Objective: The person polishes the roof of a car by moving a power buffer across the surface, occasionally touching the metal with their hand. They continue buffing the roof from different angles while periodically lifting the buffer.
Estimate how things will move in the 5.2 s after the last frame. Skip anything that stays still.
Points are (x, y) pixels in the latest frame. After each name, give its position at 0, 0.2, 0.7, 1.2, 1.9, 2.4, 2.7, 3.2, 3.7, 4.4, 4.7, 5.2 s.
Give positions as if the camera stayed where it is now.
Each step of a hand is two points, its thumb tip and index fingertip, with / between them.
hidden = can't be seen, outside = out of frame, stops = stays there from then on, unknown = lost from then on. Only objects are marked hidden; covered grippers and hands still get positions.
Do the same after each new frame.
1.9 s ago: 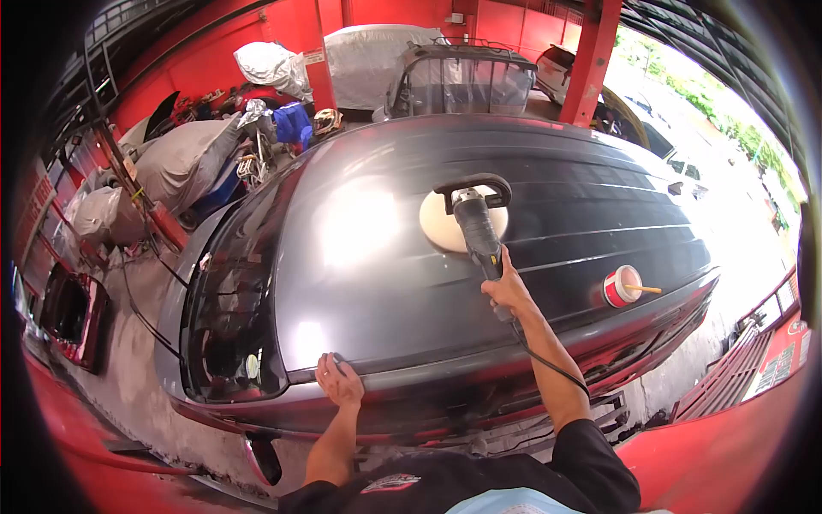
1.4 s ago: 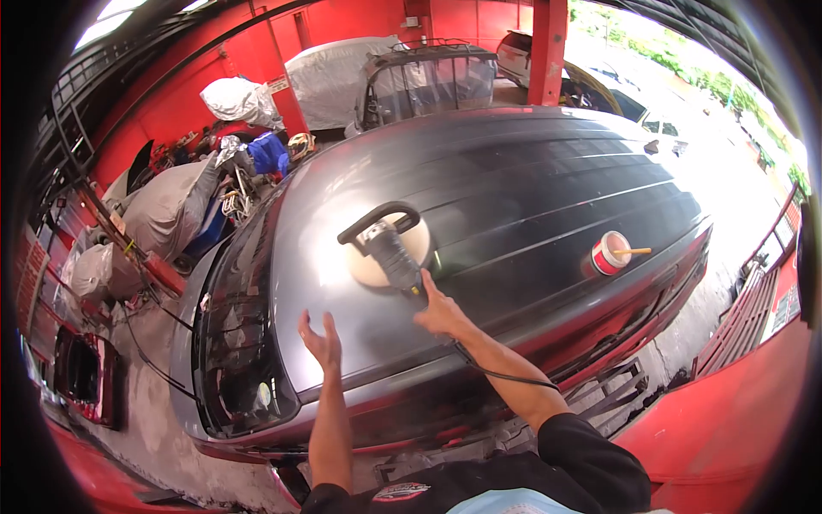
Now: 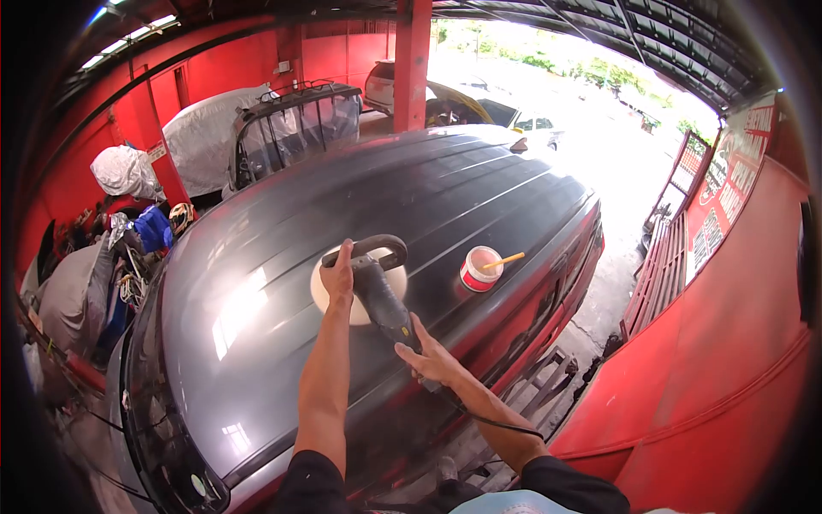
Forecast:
power buffer with round cream pad: (374, 293) (360, 300) (257, 394) (254, 388) (367, 296) (387, 327) (368, 345) (314, 373) (249, 416) (199, 463) (196, 472) (232, 430)
left hand: (346, 238)/(346, 246) (328, 250)/(331, 255) (205, 364)/(208, 362) (200, 359)/(200, 355) (321, 250)/(324, 250) (361, 304)/(368, 312) (346, 335)/(352, 346) (284, 371)/(294, 380) (217, 424)/(229, 428) (179, 473)/(181, 468) (177, 485)/(177, 475) (200, 431)/(209, 431)
right hand: (397, 346)/(415, 311) (388, 357)/(401, 319) (307, 436)/(301, 401) (303, 439)/(297, 400) (396, 357)/(406, 319) (455, 393)/(448, 347) (450, 407)/(439, 363) (405, 420)/(385, 375) (340, 446)/(308, 408) (261, 480)/(231, 451) (254, 487)/(220, 461) (308, 474)/(283, 432)

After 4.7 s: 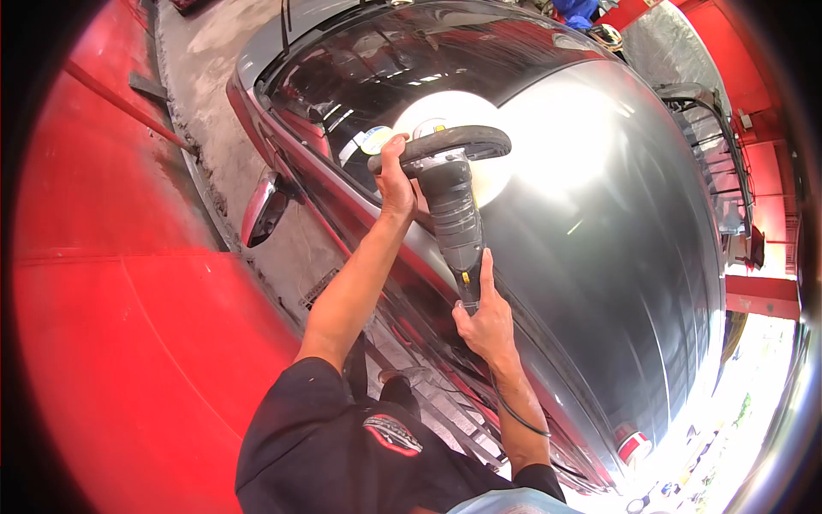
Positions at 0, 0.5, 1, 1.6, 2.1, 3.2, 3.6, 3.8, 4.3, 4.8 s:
power buffer with round cream pad: (448, 188) (564, 289) (632, 391) (630, 425) (631, 376) (526, 212) (515, 173) (551, 202) (616, 274) (660, 364)
left hand: (395, 139)/(408, 133) (555, 233)/(555, 245) (653, 373)/(645, 379) (662, 417)/(664, 403) (658, 352)/(648, 358) (498, 135)/(510, 139) (490, 90)/(494, 85) (537, 111)/(540, 107) (624, 189)/(620, 178) (690, 308)/(686, 307)
right hand: (463, 301)/(495, 246) (515, 392)/(563, 356) (556, 455)/(597, 440) (553, 461)/(584, 459) (553, 440)/(596, 428) (499, 320)/(548, 283) (489, 269)/(533, 236) (512, 294)/(559, 268) (567, 357)/(604, 334) (609, 422)/(633, 406)

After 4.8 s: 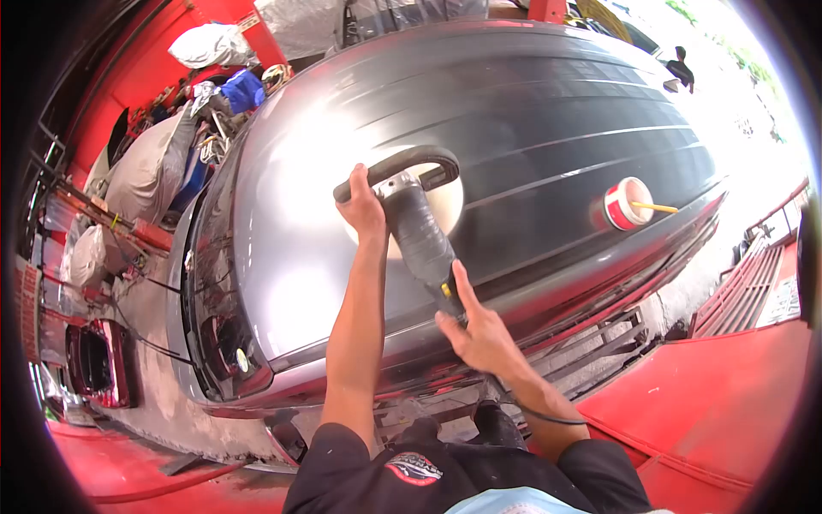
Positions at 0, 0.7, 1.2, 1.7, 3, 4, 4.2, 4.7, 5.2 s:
power buffer with round cream pad: (410, 216) (506, 184) (383, 216) (259, 271) (253, 313) (423, 226) (477, 223) (419, 240) (325, 273)
left hand: (356, 163)/(366, 161) (481, 119)/(477, 126) (333, 166)/(349, 175) (219, 250)/(232, 254) (208, 309)/(220, 302) (381, 177)/(383, 175) (453, 165)/(457, 168) (375, 197)/(387, 202) (293, 239)/(306, 241)
right hand: (442, 316)/(462, 260) (521, 281)/(548, 237) (415, 310)/(434, 253) (298, 336)/(297, 287) (291, 375)/(285, 331) (471, 326)/(486, 270) (512, 326)/(535, 273) (462, 344)/(481, 281) (381, 367)/(383, 310)

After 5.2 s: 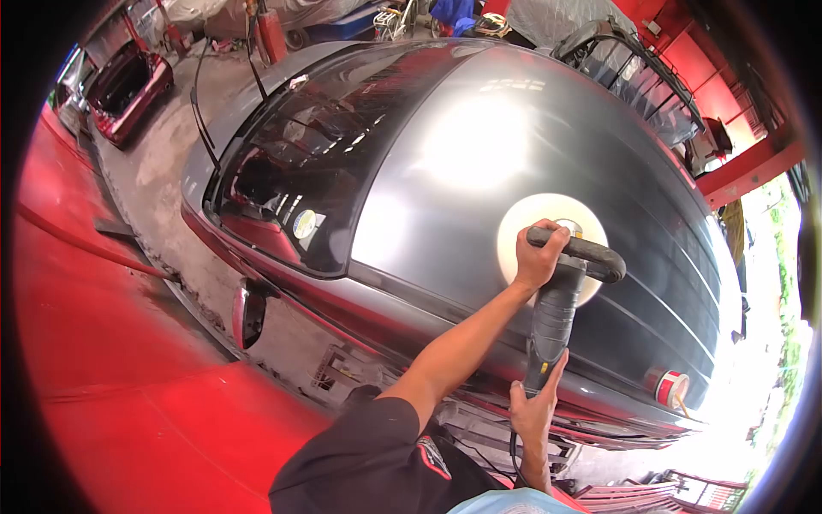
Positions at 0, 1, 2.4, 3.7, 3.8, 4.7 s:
power buffer with round cream pad: (560, 278) (403, 239) (603, 325) (402, 254) (421, 259) (633, 328)
left hand: (564, 227)/(564, 236) (344, 193)/(365, 196) (604, 288)/(598, 302) (325, 228)/(349, 225) (341, 229)/(367, 228) (635, 266)/(633, 270)
right hand: (521, 380)/(574, 345) (416, 346)/(445, 291) (556, 420)/(597, 390) (428, 362)/(446, 309) (437, 374)/(460, 323) (584, 407)/(620, 384)

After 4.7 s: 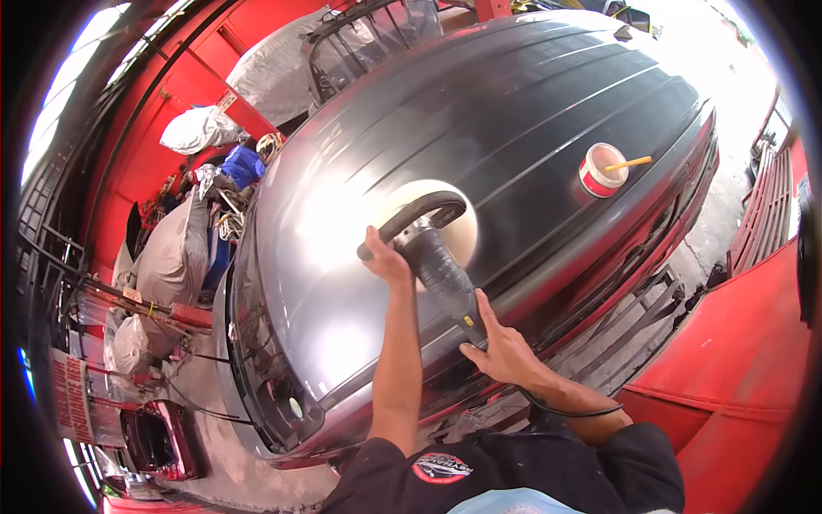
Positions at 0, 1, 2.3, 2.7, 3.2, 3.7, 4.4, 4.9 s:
power buffer with round cream pad: (426, 252) (464, 196) (340, 318) (365, 292) (430, 230) (480, 203) (402, 308) (397, 327)
left hand: (369, 228)/(383, 224) (406, 156)/(395, 150) (276, 313)/(288, 311) (303, 261)/(311, 263) (380, 174)/(380, 187) (440, 141)/(441, 153) (380, 286)/(380, 293) (391, 312)/(388, 319)
right hand: (469, 344)/(487, 286) (506, 260)/(517, 223) (390, 366)/(387, 327) (411, 359)/(416, 321) (467, 304)/(475, 267) (503, 282)/(517, 247) (425, 404)/(447, 364) (411, 421)/(421, 394)

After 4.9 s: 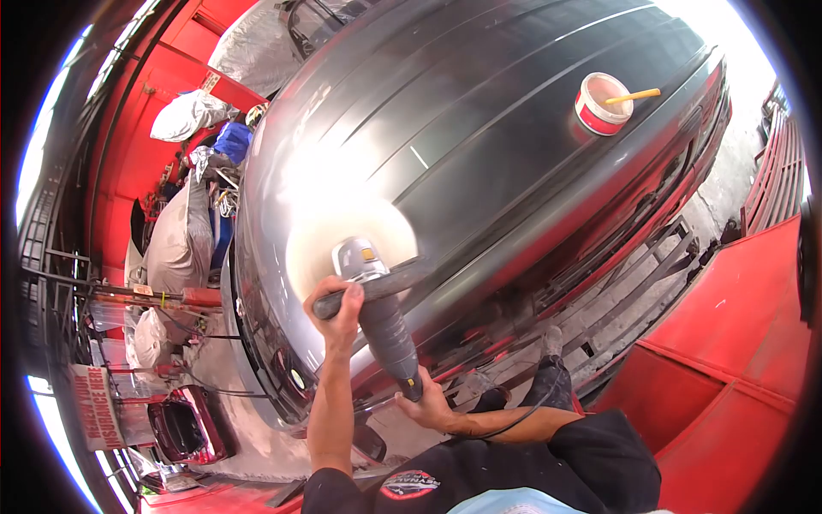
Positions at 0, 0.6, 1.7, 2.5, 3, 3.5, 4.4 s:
power buffer with round cream pad: (370, 293) (474, 214) (313, 338) (481, 172) (396, 216) (381, 217) (321, 106)
left hand: (354, 280)/(352, 287) (499, 190)/(489, 196) (281, 333)/(288, 340) (445, 121)/(450, 136) (347, 189)/(364, 200) (334, 187)/(352, 200) (289, 84)/(301, 88)
right hand: (397, 393)/(408, 363) (444, 330)/(456, 316) (381, 406)/(375, 373) (530, 288)/(533, 257) (481, 303)/(489, 276) (459, 299)/(470, 271) (348, 137)/(365, 105)

